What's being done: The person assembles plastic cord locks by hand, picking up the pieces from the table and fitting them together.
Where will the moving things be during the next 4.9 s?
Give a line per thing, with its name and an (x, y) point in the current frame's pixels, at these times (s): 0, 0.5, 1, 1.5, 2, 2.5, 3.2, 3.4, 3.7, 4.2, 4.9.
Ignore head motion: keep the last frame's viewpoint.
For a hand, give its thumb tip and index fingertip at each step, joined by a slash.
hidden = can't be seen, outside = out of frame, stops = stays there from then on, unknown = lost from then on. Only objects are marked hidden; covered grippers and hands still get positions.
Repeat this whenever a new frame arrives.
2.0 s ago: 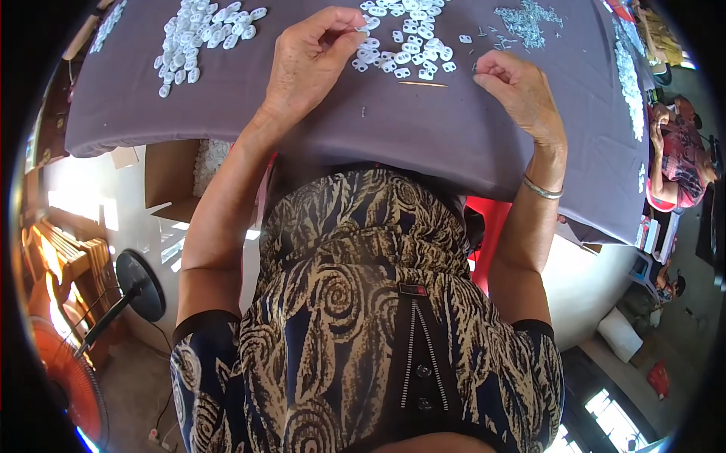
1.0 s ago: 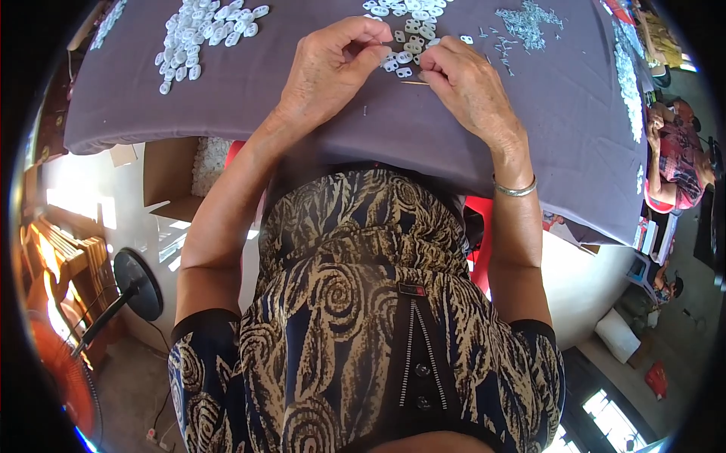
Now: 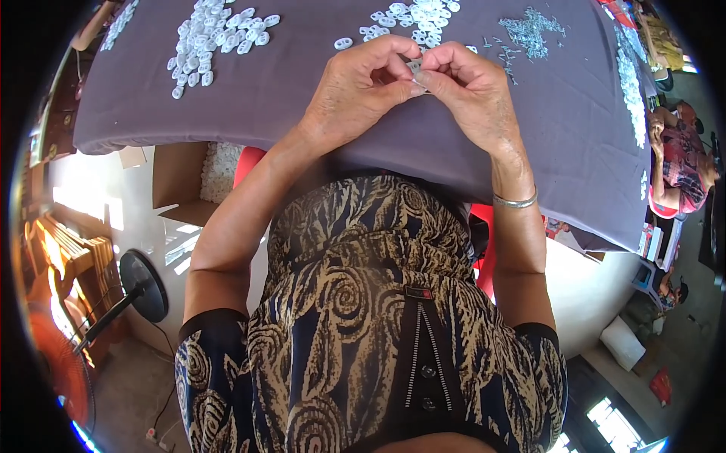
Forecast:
white two-hole cord lock insert: (416, 79) (422, 78) (419, 73) (415, 72) (413, 69) (415, 64) (421, 73) (420, 76) (421, 79) (423, 80) (414, 84)
small metal spring: hidden hidden hidden hidden hidden (435, 56) (432, 63) (423, 67) (422, 70) (422, 71) (413, 77)
left hand: (417, 87)/(424, 53) (417, 76)/(425, 52) (410, 64)/(413, 64) (408, 62)/(416, 64) (418, 71)/(422, 67) (414, 69)/(415, 58) (415, 74)/(421, 60) (419, 77)/(419, 50) (414, 81)/(414, 49) (417, 82)/(412, 51) (407, 86)/(395, 57)
right hand: (424, 73)/(424, 72) (433, 69)/(429, 67) (427, 59)/(424, 57) (424, 59)/(424, 62) (425, 58)/(427, 57) (451, 54)/(450, 49) (440, 59)/(431, 54) (436, 62)/(428, 60) (433, 66)/(424, 66) (432, 68)/(425, 66) (421, 74)/(424, 76)

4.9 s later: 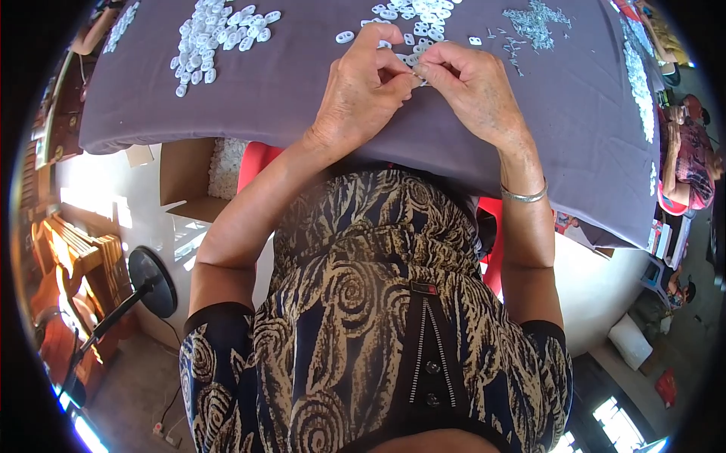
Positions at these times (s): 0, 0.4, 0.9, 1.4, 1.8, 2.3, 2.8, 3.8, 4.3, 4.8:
white two-hole cord lock insert: (417, 76) (418, 75) (312, 5) (312, 8) (326, 12) (333, 12) (389, 45) (399, 55) stops
white oval cord lock shell: hidden hidden hidden hidden (380, 57) (390, 57) (421, 19) (406, 35) stops
small metal spring: (416, 69) (385, 45) (346, 19) outside (323, 3) (331, 3) (390, 36) hidden hidden hidden
left hand: (411, 78)/(397, 49) (407, 73)/(399, 45) (311, 6)/outside (304, 10)/(293, 0) (322, 14)/(308, 0) (329, 14)/(315, 1) (386, 46)/(376, 28) (393, 57)/(386, 36) (394, 57)/(386, 36) unknown
right hand: (424, 66)/(427, 68) (433, 46)/(426, 54) (391, 95)/(394, 89) (428, 73)/(430, 71) (392, 56)/(385, 47) (397, 52)/(390, 46) (427, 18)/(422, 14) (415, 31)/(407, 27) stops

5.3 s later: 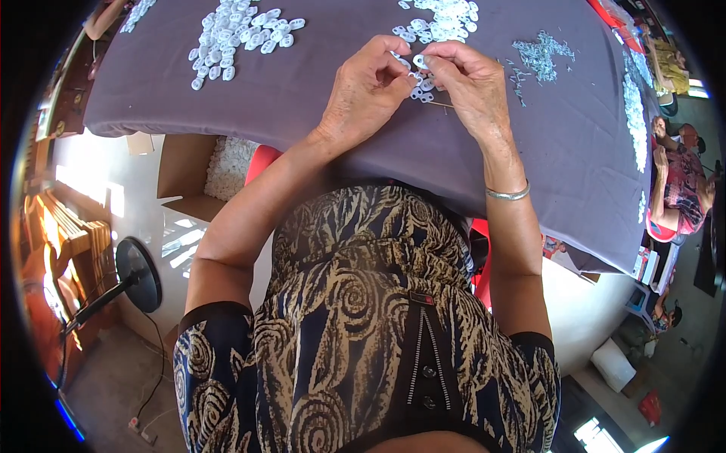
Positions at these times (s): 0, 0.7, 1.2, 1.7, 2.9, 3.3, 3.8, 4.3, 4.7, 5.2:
white two-hole cord lock insert: (414, 78) (412, 77) (415, 68) (416, 73) (355, 35) hidden hidden hidden hidden hidden
white oval cord lock shell: (421, 61) (412, 66) (419, 64) (417, 71) (355, 35) hidden hidden hidden hidden hidden
left hand: (411, 80)/(407, 54) (410, 76)/(406, 49) (409, 69)/(411, 48) (413, 65)/(411, 48) (342, 26)/(346, 17) (275, 6)/outside (377, 33)/(368, 65) (363, 23)/(357, 62) (368, 29)/(366, 59) (368, 32)/(366, 57)
right hand: (430, 60)/(424, 54) (421, 67)/(416, 62) (414, 80)/(417, 58) (409, 83)/(415, 63) (434, 57)/(454, 66) (493, 41)/(499, 55) (514, 77)/(515, 76) (472, 80)/(476, 74) (466, 84)/(469, 79) (464, 75)/(464, 70)

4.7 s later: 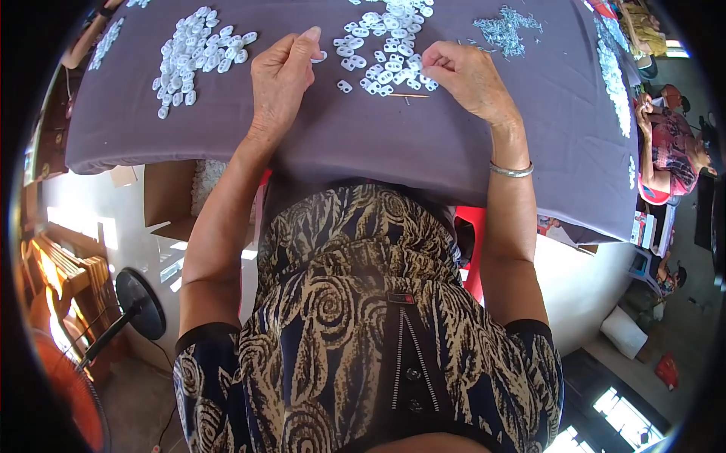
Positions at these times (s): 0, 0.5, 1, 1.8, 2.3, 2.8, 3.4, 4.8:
white two-hole cord lock insert: hidden (417, 63) (405, 66) (378, 63) (374, 63) (372, 58) (358, 57) (371, 69)
left hand: (316, 32)/(320, 61) (317, 34)/(320, 60) (329, 41)/(328, 59) (369, 61)/(367, 37) (366, 60)/(373, 50) (359, 58)/(367, 48) (353, 62)/(361, 47) (367, 71)/(364, 42)
right hand: (428, 70)/(431, 64) (425, 62)/(424, 57) (410, 68)/(415, 66) (391, 64)/(382, 56) (375, 67)/(375, 58) (380, 64)/(385, 54) (366, 58)/(364, 57) (405, 98)/(411, 96)

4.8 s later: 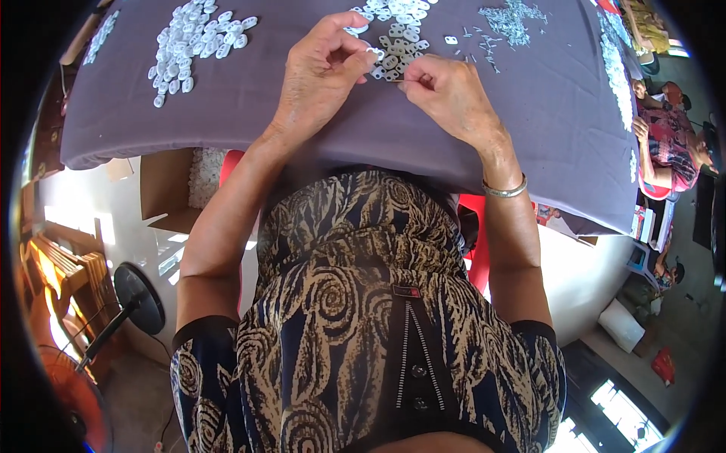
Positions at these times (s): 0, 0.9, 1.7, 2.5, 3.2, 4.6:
white two-hole cord lock insert: (375, 53) (386, 63) (388, 67) (387, 74) (338, 36) (396, 79)
small metal spring: (400, 82) (389, 51) (389, 56) (384, 66) (339, 29) hidden
left hand: (371, 55)/(368, 26) (385, 64)/(381, 37) (384, 68)/(382, 40) (381, 70)/(375, 63) (335, 38)/(332, 14) (388, 78)/(395, 44)
right hand: (409, 83)/(415, 82) (398, 47)/(391, 43) (397, 56)/(389, 54) (391, 64)/(387, 63) (479, 37)/(476, 35) (413, 53)/(406, 50)

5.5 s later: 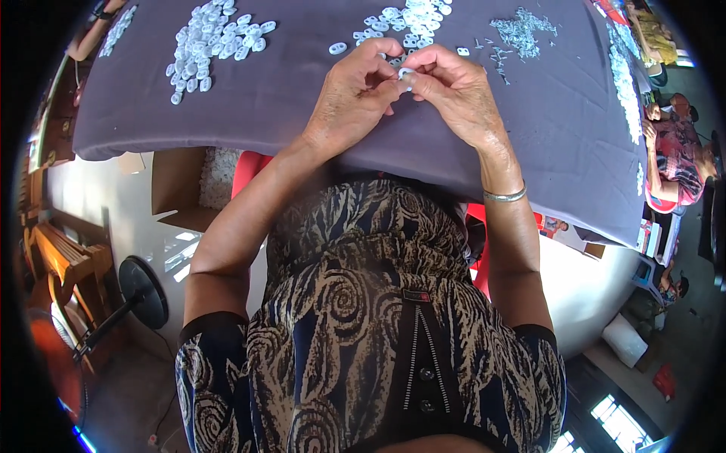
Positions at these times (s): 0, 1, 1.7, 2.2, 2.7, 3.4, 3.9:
white oval cord lock shell: (405, 75) (409, 76) (403, 89) (398, 85) hidden hidden hidden
white oval cord lock shell: (337, 48) (337, 48) (337, 48) (337, 48) (337, 48) (345, 57) (345, 67)
left hand: (401, 83)/(404, 59) (404, 72)/(404, 57) (400, 82)/(403, 63) (391, 77)/(400, 57) (241, 17)/(239, 6) (344, 60)/(343, 52) (341, 48)/(344, 40)
right hand: (408, 78)/(405, 68) (404, 88)/(405, 63) (393, 98)/(409, 84) (383, 95)/(402, 83) (436, 52)/(448, 69) (427, 60)/(433, 62) (373, 55)/(372, 48)

